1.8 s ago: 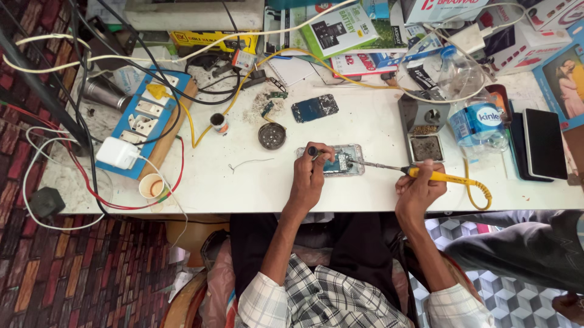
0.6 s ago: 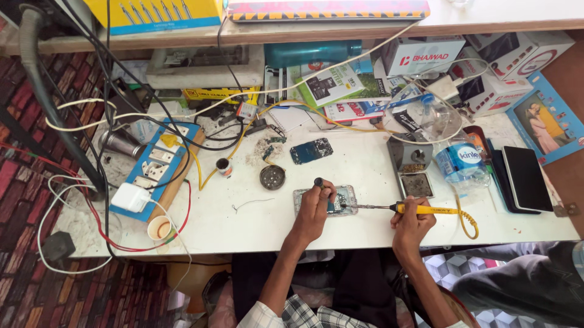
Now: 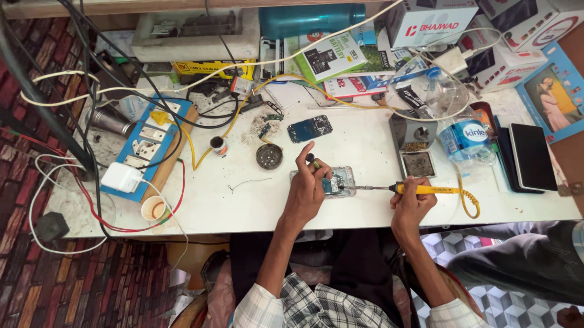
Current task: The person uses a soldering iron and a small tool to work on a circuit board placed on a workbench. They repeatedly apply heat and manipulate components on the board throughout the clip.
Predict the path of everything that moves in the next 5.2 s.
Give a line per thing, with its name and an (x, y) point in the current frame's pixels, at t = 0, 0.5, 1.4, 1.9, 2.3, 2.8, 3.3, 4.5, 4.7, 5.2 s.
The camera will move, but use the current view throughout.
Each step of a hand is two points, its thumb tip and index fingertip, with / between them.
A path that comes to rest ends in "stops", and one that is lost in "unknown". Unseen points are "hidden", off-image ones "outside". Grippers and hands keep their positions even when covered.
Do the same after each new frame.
left hand: (321, 169)/(312, 143) (314, 173)/(306, 150) (312, 175)/(302, 152) (311, 175)/(300, 151) (312, 173)/(300, 151) (311, 174)/(300, 152) (309, 173)/(297, 152) (315, 169)/(300, 153) (315, 171)/(302, 154) (318, 170)/(308, 152)

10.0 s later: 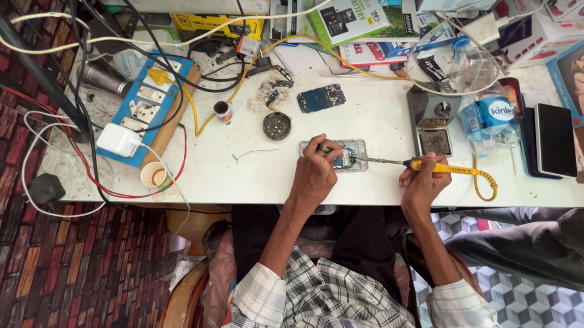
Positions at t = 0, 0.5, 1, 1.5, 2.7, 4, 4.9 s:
left hand: (328, 152)/(323, 137) (327, 152)/(321, 137) (327, 152)/(322, 139) (330, 151)/(324, 140) (328, 157)/(324, 139) (327, 152)/(316, 124) (325, 154)/(318, 130)
right hand: (431, 152)/(423, 163) (432, 150)/(422, 161) (428, 151)/(421, 162) (428, 155)/(424, 168) (425, 147)/(419, 158) (426, 164)/(422, 171) (424, 157)/(417, 163)

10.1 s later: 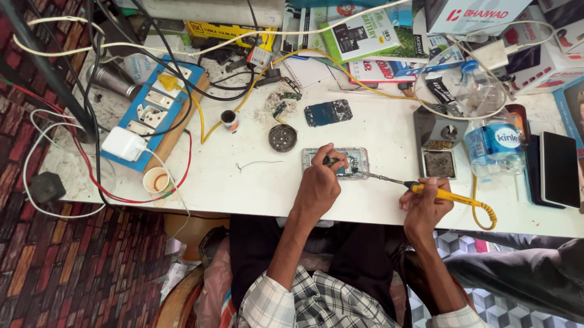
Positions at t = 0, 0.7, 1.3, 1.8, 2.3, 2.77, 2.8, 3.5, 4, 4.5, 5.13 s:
right hand: (434, 178)/(424, 185) (426, 175)/(418, 178) (426, 175)/(418, 179) (429, 176)/(421, 182) (429, 176)/(419, 182) (427, 179)/(419, 187) stops

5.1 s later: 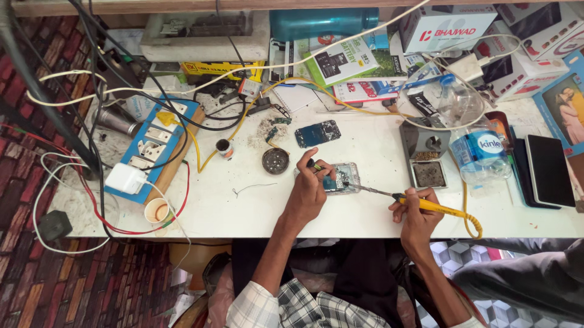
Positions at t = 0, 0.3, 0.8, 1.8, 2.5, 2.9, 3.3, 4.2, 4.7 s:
yellow soldering iron: (410, 201) (410, 204) (409, 205) (410, 202) (409, 201) (409, 193) (412, 193) (407, 189) (408, 188)
left hand: (320, 175)/(318, 152) (318, 176)/(316, 155) (318, 174)/(313, 156) (318, 177)/(315, 154) (318, 175)/(312, 163) (325, 178)/(319, 165) (323, 177)/(316, 163) stops
right hand: (413, 190)/(410, 200) (414, 191)/(412, 201) (413, 193)/(411, 204) (414, 191)/(411, 200) (412, 188)/(409, 200) (411, 186)/(405, 187) stops

